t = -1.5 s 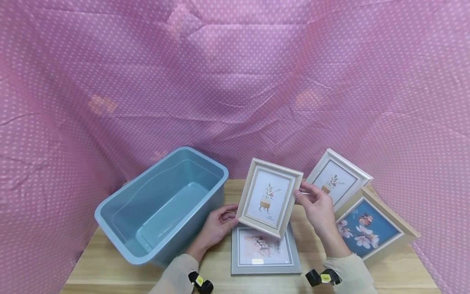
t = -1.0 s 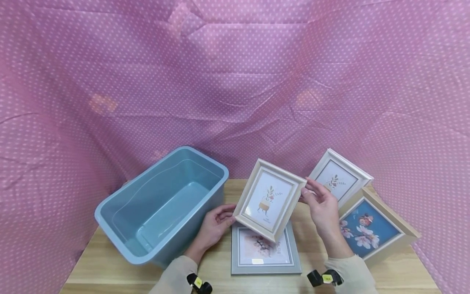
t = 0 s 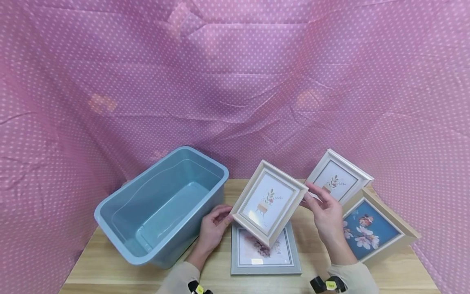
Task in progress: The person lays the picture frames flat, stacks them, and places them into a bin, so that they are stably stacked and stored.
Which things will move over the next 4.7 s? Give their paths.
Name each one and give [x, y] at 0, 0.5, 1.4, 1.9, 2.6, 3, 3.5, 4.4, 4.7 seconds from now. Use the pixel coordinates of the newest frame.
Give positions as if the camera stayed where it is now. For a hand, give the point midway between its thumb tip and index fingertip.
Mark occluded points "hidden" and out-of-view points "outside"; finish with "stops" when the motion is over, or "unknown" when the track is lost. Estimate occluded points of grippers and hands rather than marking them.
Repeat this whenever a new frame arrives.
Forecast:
beige picture frame with deer print: [269, 203] [270, 205] [269, 207] [269, 210] [269, 212] [268, 214] [267, 217] [266, 223] [266, 225]
right hand: [303, 189] [305, 193] [305, 204] [306, 211] [305, 220] [303, 227] [301, 233] [299, 244] [299, 247]

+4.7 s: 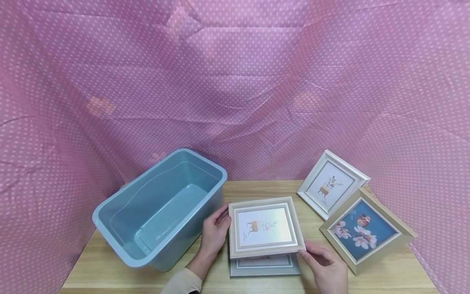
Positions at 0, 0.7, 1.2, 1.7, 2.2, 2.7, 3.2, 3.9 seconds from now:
beige picture frame with deer print: [264, 226] [263, 233] [263, 237] [263, 240] [263, 242] stops
left hand: [226, 210] [226, 214] [226, 217] [227, 219] stops
right hand: [298, 247] [295, 254] [294, 258] [294, 261] [294, 263] [294, 266] [293, 267] [302, 259]

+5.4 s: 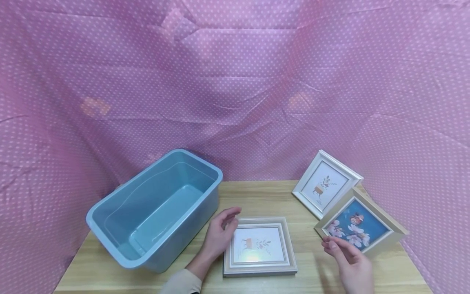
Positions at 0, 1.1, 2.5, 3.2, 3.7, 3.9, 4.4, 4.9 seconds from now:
left hand: [235, 213] [257, 213] [275, 216] [281, 216] [286, 216] stops
right hand: [325, 239] [358, 238] [390, 247] [392, 243] [386, 244] [386, 242] [391, 241] [405, 249]

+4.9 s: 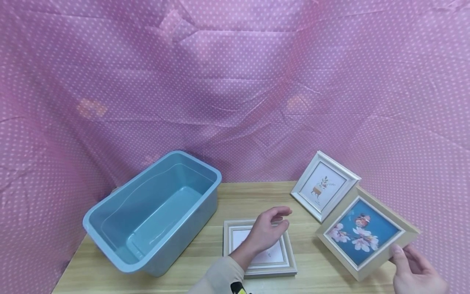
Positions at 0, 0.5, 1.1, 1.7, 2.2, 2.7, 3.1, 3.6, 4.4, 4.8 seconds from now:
wooden picture frame with blue floral print: [362, 232] [361, 232] [345, 229] [332, 226] [325, 225] [319, 225] stops
left hand: [286, 214] [287, 215] [288, 216] [287, 216] [284, 217] [280, 215] [280, 214] [281, 216] [276, 230] [273, 238]
right hand: [402, 247] [402, 244] [376, 234] [363, 228] [356, 226] [350, 225] [346, 224] [345, 225] [345, 224] [349, 226]

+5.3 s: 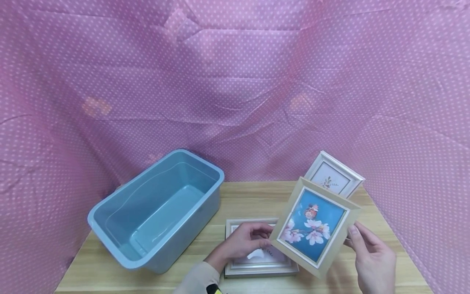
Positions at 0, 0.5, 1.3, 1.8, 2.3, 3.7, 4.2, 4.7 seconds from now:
wooden picture frame with blue floral print: [313, 225] [311, 226] [304, 228] [299, 229] [294, 229] [283, 229] [279, 230] [277, 230]
left hand: [270, 237] [265, 235] [258, 236] [253, 235] [248, 234] [234, 226] [230, 224] [227, 222]
right hand: [347, 223] [346, 220] [345, 220] [342, 222] [339, 224] [326, 233] [322, 239] [318, 242]

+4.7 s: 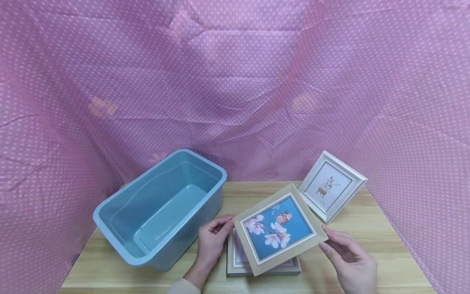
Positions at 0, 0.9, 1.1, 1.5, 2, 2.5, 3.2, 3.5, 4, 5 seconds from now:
wooden picture frame with blue floral print: [279, 229] [271, 228] [270, 228] [267, 229] [266, 231] [264, 234] [262, 238] stops
right hand: [320, 240] [310, 247] [308, 248] [304, 250] [301, 254] [299, 257] [294, 264] [293, 264] [293, 265] [299, 255]

